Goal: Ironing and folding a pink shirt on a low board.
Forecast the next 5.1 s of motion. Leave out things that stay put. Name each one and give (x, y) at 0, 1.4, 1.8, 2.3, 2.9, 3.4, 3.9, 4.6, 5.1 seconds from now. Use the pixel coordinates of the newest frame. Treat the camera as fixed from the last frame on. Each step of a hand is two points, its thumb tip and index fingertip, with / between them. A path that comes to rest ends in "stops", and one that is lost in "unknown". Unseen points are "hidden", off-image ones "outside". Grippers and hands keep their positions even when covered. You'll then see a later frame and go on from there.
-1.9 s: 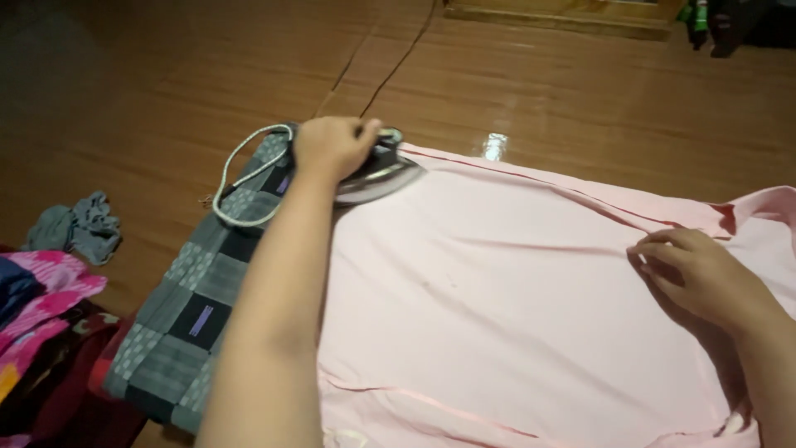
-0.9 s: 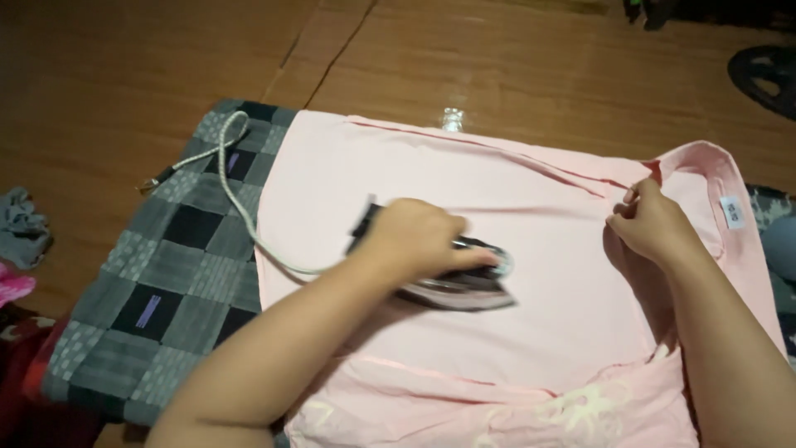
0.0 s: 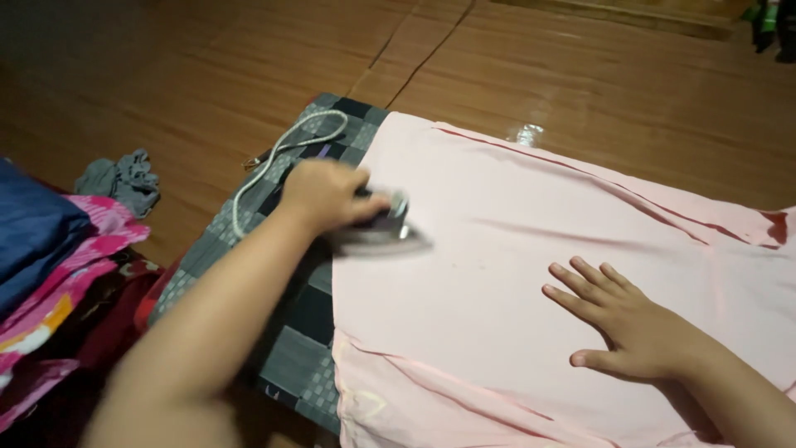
black corded clothes iron: (358, 221) (382, 176) (385, 212) (390, 210) (356, 319) (376, 160) (396, 204) (528, 190) (376, 200)
left hand: (388, 202)/(353, 191) (414, 142)/(380, 146) (425, 188)/(384, 191) (433, 186)/(392, 186) (390, 303)/(345, 284) (412, 113)/(378, 133) (445, 172)/(405, 176) (579, 149)/(546, 160) (396, 154)/(383, 161)
right hand: (571, 362)/(542, 284) (586, 326)/(570, 273) (586, 339)/(570, 278) (580, 335)/(562, 274) (520, 359)/(493, 291) (488, 347)/(468, 276) (571, 334)/(564, 265) (665, 320)/(685, 272) (661, 323)/(682, 276)

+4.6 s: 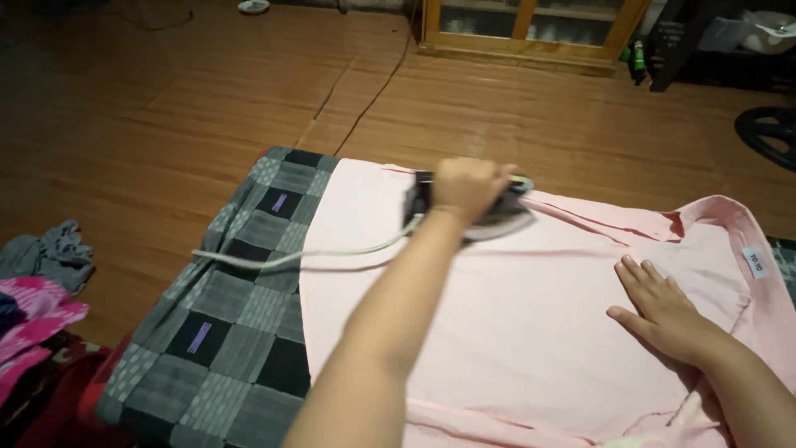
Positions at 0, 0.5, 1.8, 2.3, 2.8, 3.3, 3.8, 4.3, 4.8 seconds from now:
black corded clothes iron: (473, 209) (329, 237) (303, 330) (366, 378) (317, 224) (319, 202) (324, 220) (490, 351) (619, 380)
pink shirt with embroidered flowers: (522, 324) (522, 324) (522, 324) (522, 324) (522, 324) (522, 324) (522, 324) (522, 324) (515, 352)
left hand: (510, 168)/(484, 181) (343, 190)/(332, 198) (320, 302)/(296, 302) (403, 364)/(361, 351) (337, 195)/(312, 194) (324, 156)/(314, 168) (335, 173)/(327, 182) (543, 344)/(508, 332) (708, 390)/(652, 370)
right hand: (613, 313)/(621, 266) (610, 316)/(619, 270) (552, 397)/(528, 306) (569, 432)/(523, 319) (556, 423)/(532, 324) (553, 412)/(529, 322) (582, 357)/(585, 273) (719, 329)/(725, 277) (764, 340)/(791, 310)

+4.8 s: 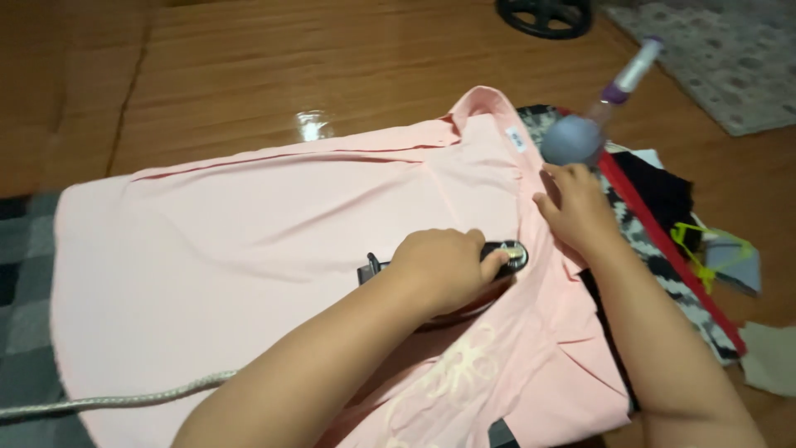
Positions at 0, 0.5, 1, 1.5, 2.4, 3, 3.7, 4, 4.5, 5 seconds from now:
black corded clothes iron: (445, 280) (311, 382) (167, 370) (359, 251) (479, 190) (446, 240) (460, 209) (467, 245) (494, 231) (469, 242)
pink shirt with embroidered flowers: (361, 299) (363, 299) (371, 307) (381, 313) (369, 304) (367, 311) (361, 308) (361, 310) (360, 306) (370, 304)
left hand: (501, 257)/(467, 259) (352, 383)/(326, 376) (177, 347)/(156, 333) (403, 212)/(368, 220) (538, 152)/(500, 156) (510, 206)/(463, 221) (521, 171)/(480, 183) (533, 220)/(485, 224) (563, 200)/(520, 203) (537, 215)/(488, 214)
right hand: (536, 198)/(544, 168) (489, 398)/(458, 386) (484, 395)/(459, 384) (539, 185)/(539, 168) (554, 163)/(564, 146) (567, 211)/(547, 179) (600, 255)/(590, 256) (589, 292)/(580, 251) (615, 245)/(614, 216) (621, 293)/(608, 272)

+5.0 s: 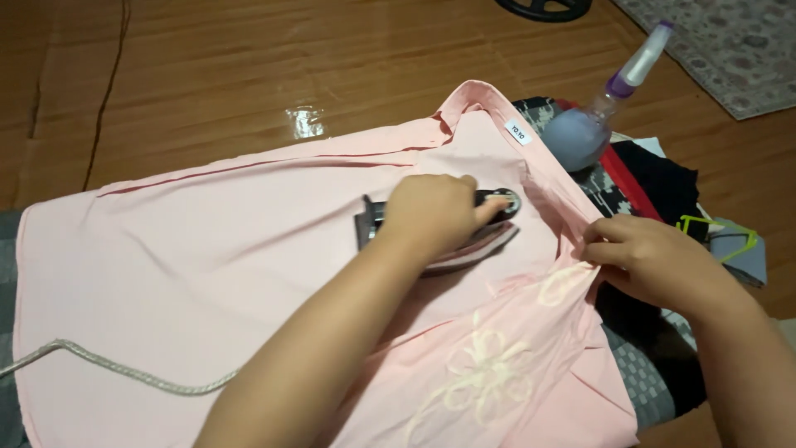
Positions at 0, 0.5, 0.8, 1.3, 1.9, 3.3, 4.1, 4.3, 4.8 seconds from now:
black corded clothes iron: (442, 233) (500, 210) (503, 195) (478, 204) (453, 200) (463, 214) (469, 186) (472, 191) (459, 188)
left hand: (507, 203)/(460, 204) (574, 186)/(531, 177) (574, 181)/(532, 168) (550, 173)/(508, 175) (519, 161)/(478, 167) (529, 194)/(483, 194) (535, 149)/(492, 156) (537, 164)/(496, 159) (525, 150)/(481, 153)
right hand: (594, 276)/(580, 257) (619, 234)/(613, 221) (587, 185)/(587, 186) (569, 191)/(572, 199) (571, 182)/(572, 194) (572, 172)/(573, 158) (560, 185)/(559, 163) stops

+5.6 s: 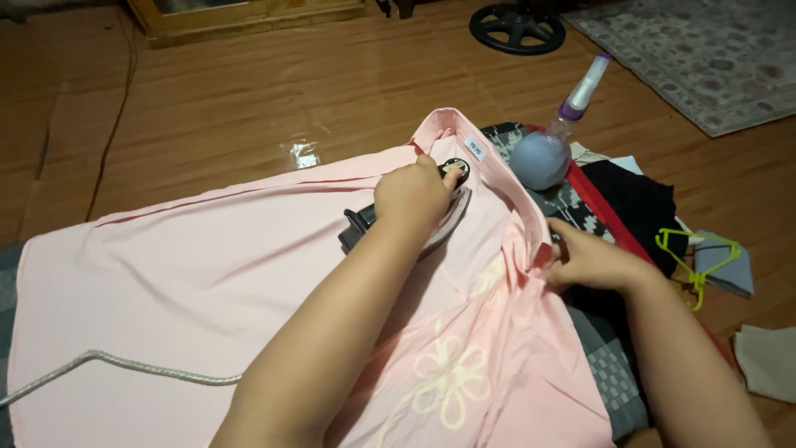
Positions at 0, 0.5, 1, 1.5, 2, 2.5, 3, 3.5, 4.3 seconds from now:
black corded clothes iron: (410, 213) (449, 196) (364, 250) (96, 317) (241, 233) (175, 231) (31, 367) (181, 337) outside
pink shirt with embroidered flowers: (330, 317) (334, 311) (348, 320) (346, 309) stops
left hand: (463, 172)/(424, 176) (507, 158)/(469, 163) (407, 223)/(372, 224) (125, 264)/(103, 280) (277, 183)/(246, 198) (215, 171)/(189, 186) (86, 293)/(60, 306) (211, 276)/(191, 282) outside
right hand: (539, 277)/(530, 233) (561, 283)/(537, 242) (579, 246)/(563, 214) (487, 191)/(476, 174) (458, 215)/(462, 183) (467, 216)/(469, 182) (442, 254)/(421, 216) (413, 290)/(388, 252) (426, 273)/(404, 236)

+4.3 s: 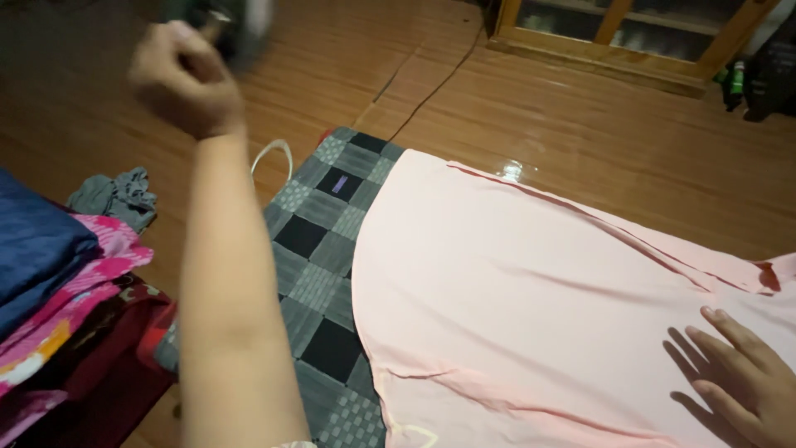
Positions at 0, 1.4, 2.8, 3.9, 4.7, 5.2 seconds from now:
black corded clothes iron: (221, 31) (400, 118) stops
pink shirt with embroidered flowers: (572, 330) (540, 322) (567, 332) (555, 315) (574, 317) (577, 324)
right hand: (700, 378)/(700, 327) outside outside outside outside outside

